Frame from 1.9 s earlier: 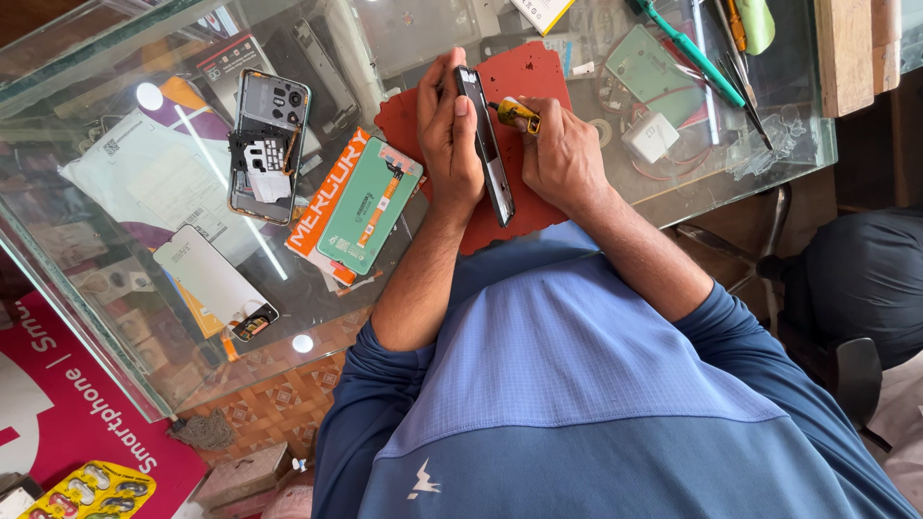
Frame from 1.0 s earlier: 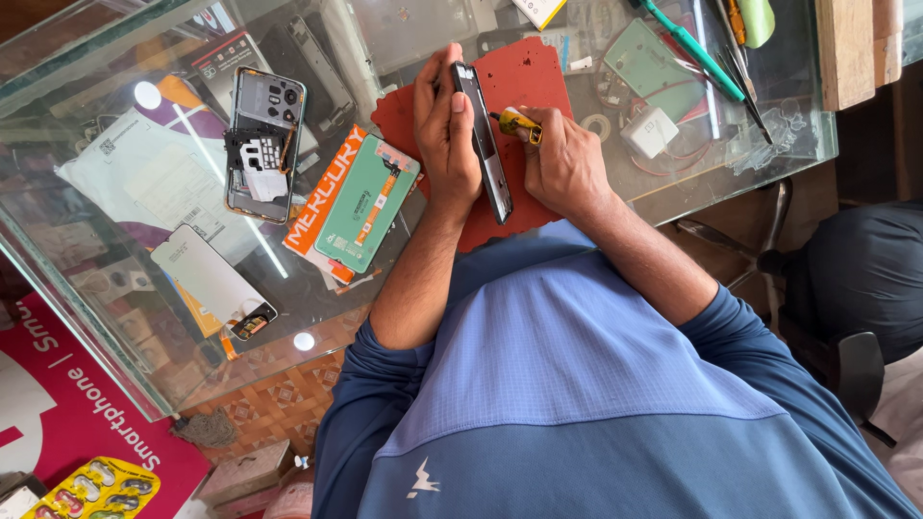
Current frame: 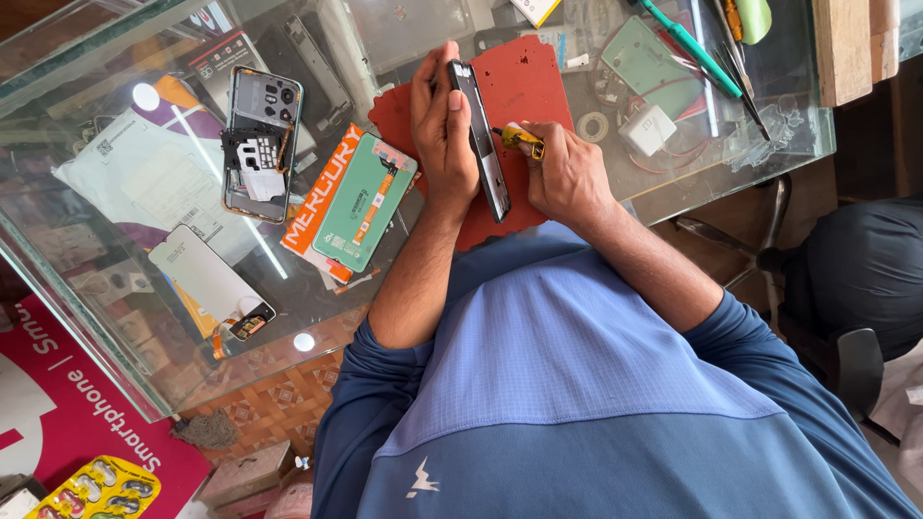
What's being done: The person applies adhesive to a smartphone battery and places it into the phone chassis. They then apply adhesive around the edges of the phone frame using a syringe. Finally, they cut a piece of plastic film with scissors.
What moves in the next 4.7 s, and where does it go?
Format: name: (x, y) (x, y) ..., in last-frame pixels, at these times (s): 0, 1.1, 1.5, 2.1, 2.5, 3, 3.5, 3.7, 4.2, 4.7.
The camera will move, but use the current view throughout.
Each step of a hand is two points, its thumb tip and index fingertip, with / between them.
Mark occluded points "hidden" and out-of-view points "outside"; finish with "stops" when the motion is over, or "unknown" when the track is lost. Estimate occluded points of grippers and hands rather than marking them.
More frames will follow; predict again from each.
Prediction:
yellow glue tube: (522, 140) (526, 159) (528, 166) (531, 178) (534, 185) (535, 192) (539, 198) (539, 201) (541, 207) (568, 200)
right hand: (530, 149)/(533, 131) (541, 170)/(534, 148) (542, 180)/(537, 153) (551, 192)/(542, 169) (549, 196)/(546, 178) (551, 200)/(547, 181) (554, 207)/(551, 191) (555, 211)/(550, 192) (558, 219)/(551, 198) (568, 205)/(568, 189)

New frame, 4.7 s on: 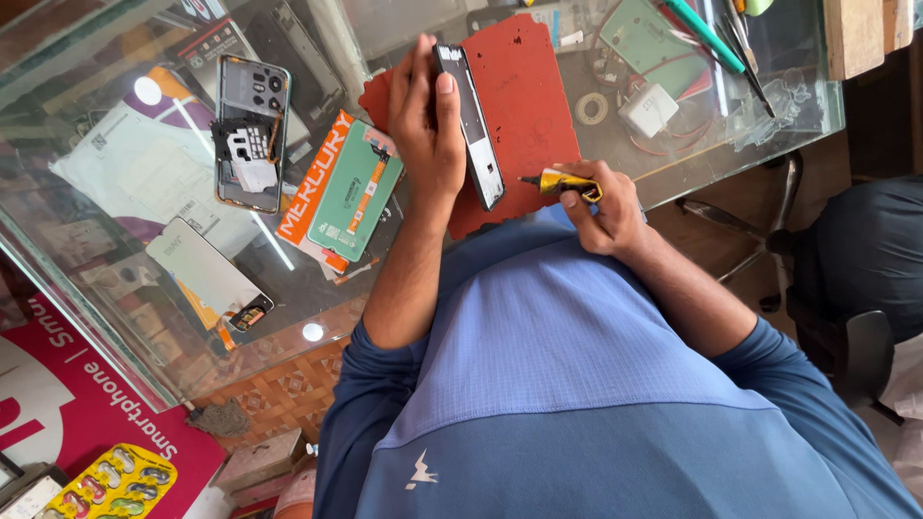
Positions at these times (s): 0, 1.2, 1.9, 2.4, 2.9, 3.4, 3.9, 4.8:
yellow glue tube: (565, 185) (537, 123) (535, 124) (537, 131) (537, 139) (538, 146) (538, 154) (539, 168)
left hand: (443, 79)/(428, 37) (471, 185)/(449, 177) (477, 184)/(455, 180) (484, 186)/(460, 189) stops
right hand: (565, 190)/(565, 173) (540, 127)/(547, 116) (538, 132)/(546, 117) (539, 137)/(546, 125) (539, 143)/(547, 133) (542, 151)/(547, 139) (541, 160)/(547, 148) (544, 175)/(547, 161)

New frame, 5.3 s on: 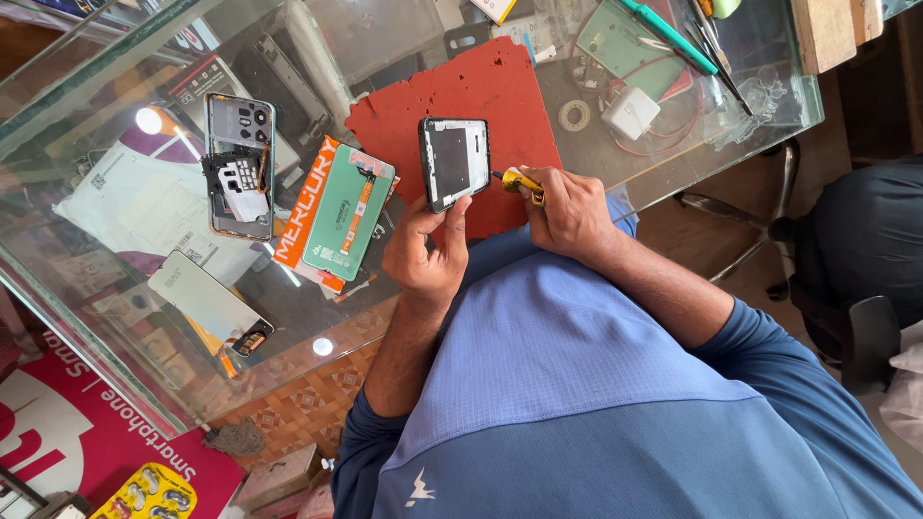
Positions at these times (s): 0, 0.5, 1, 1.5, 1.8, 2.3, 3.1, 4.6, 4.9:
black and silver phone frame: (454, 160) (454, 159) (445, 156) (417, 148) (448, 145) (486, 142) (479, 126) (460, 142) (462, 140)
yellow glue tube: (522, 185) (522, 190) (551, 184) (570, 162) (515, 215) (539, 170) (545, 153) (486, 82) (487, 82)
left hand: (466, 201)/(444, 211) (466, 201)/(444, 211) (452, 198)/(434, 202) (408, 184)/(390, 182) (437, 179)/(425, 165) (456, 230)/(459, 235) (414, 89)/(441, 95) (448, 137)/(423, 84) (448, 136)/(426, 82)
right hand: (532, 192)/(528, 174) (532, 197)/(531, 185) (545, 187)/(540, 177) (567, 167)/(551, 168) (519, 219)/(498, 224) (548, 174)/(532, 168) (549, 154)/(527, 145) (486, 89)/(497, 78) (486, 90)/(496, 80)

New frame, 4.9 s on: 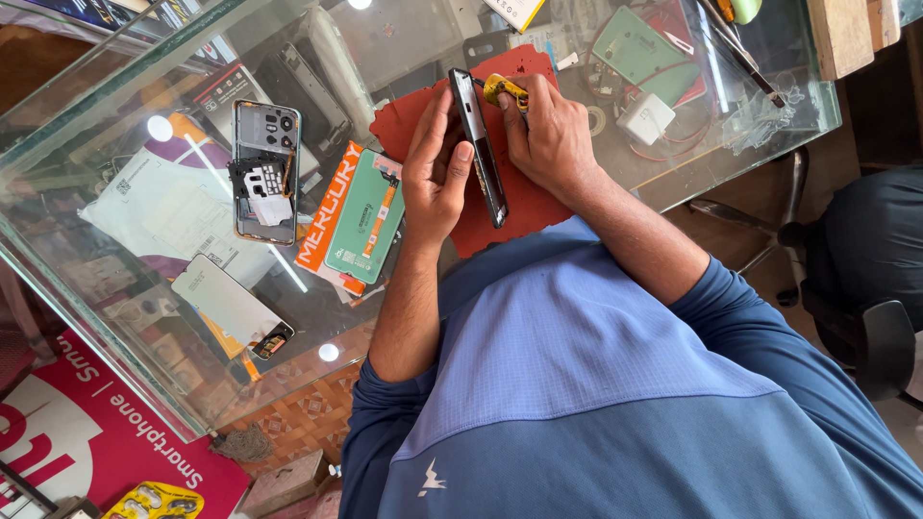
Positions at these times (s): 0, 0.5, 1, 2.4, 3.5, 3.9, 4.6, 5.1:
yellow glue tube: (505, 91) (505, 95) (507, 98) (513, 120) (517, 137) (519, 142) (522, 153) (526, 162)
right hand: (504, 98)/(514, 89) (503, 100)/(515, 95) (505, 105)/(517, 97) (511, 125)/(522, 117) (517, 142)/(524, 133) (521, 150)/(525, 138) (527, 162)/(530, 152) (533, 169)/(531, 156)

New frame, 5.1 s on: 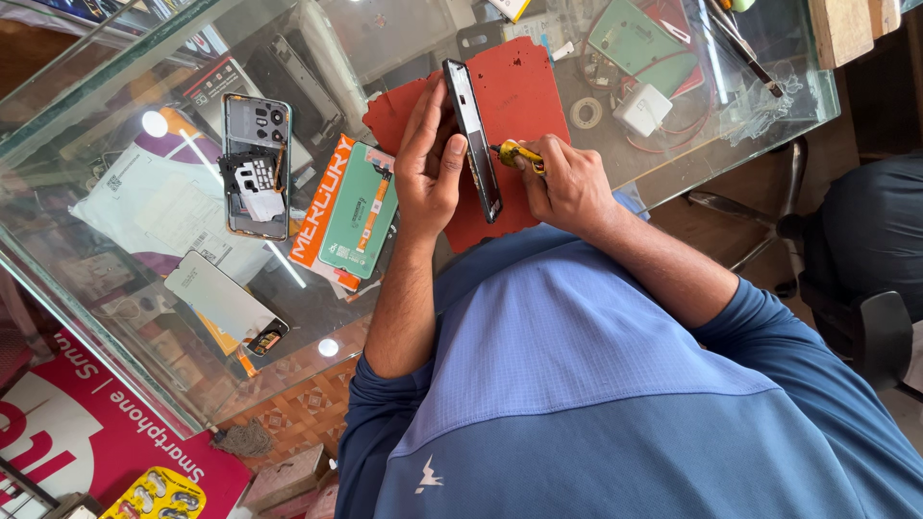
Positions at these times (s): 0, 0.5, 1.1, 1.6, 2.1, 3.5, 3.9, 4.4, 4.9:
black and silver phone frame: (473, 140) (472, 139) (473, 138) (472, 138) (471, 139) (472, 140) (464, 143) (447, 112) (450, 110)
yellow glue tube: (521, 156) (524, 165) (526, 174) (527, 182) (529, 188) (536, 212) (571, 191) (548, 187) (543, 184)
right hand: (528, 162)/(525, 149) (529, 170)/(527, 158) (530, 179)/(530, 169) (535, 188)/(537, 180) (533, 193)/(538, 186) (538, 218)/(541, 207) (564, 191)/(569, 192) (545, 191)/(550, 185) (540, 186)/(544, 178)

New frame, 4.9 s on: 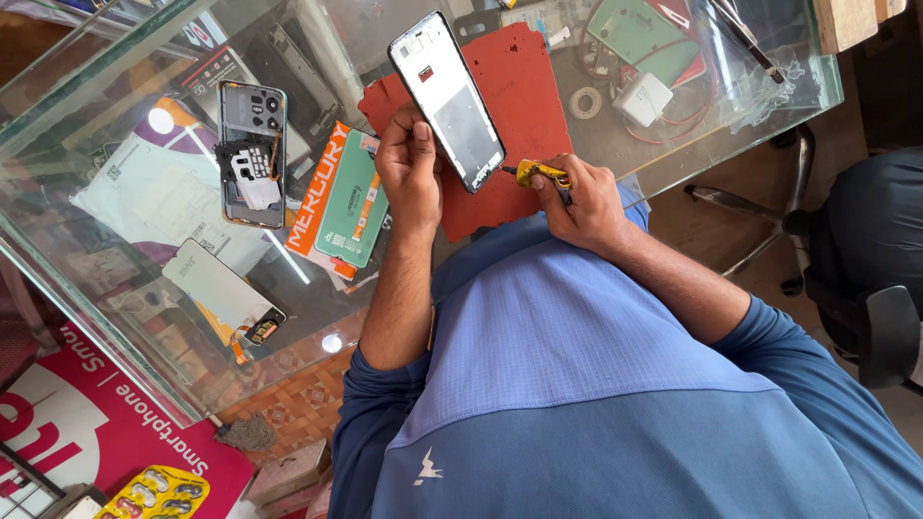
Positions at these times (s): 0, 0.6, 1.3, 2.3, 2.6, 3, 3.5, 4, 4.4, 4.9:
black and silver phone frame: (447, 102) (450, 104) (450, 105) (452, 106) (449, 106) (475, 126) (489, 137) (483, 144) stops
yellow glue tube: (541, 176) (543, 174) (544, 173) (545, 168) (549, 161) (651, 92) (622, 103) (456, 206) (479, 223) (502, 239)
small white glue cap: (560, 36) (560, 36) (560, 36) (560, 36) (560, 36) (560, 36) (560, 36) (560, 36) (587, 53) (554, 209)
left hand: (422, 125)/(433, 117) (425, 127)/(437, 125) (426, 128)/(438, 124) (427, 128)/(438, 132) (425, 128)/(436, 129) (432, 128)/(454, 126) (443, 109)/(445, 108) (467, 180)/(468, 154) (518, 187)/(491, 159) (530, 209)/(497, 152)
right hand: (538, 178)/(542, 170) (539, 177)/(545, 169) (541, 176)/(548, 170) (544, 168)/(549, 163) (551, 163)/(557, 160) (659, 91)/(648, 89) (618, 109)/(615, 86) (562, 103)/(546, 92) (581, 71)/(584, 54) (545, 231)/(551, 211)

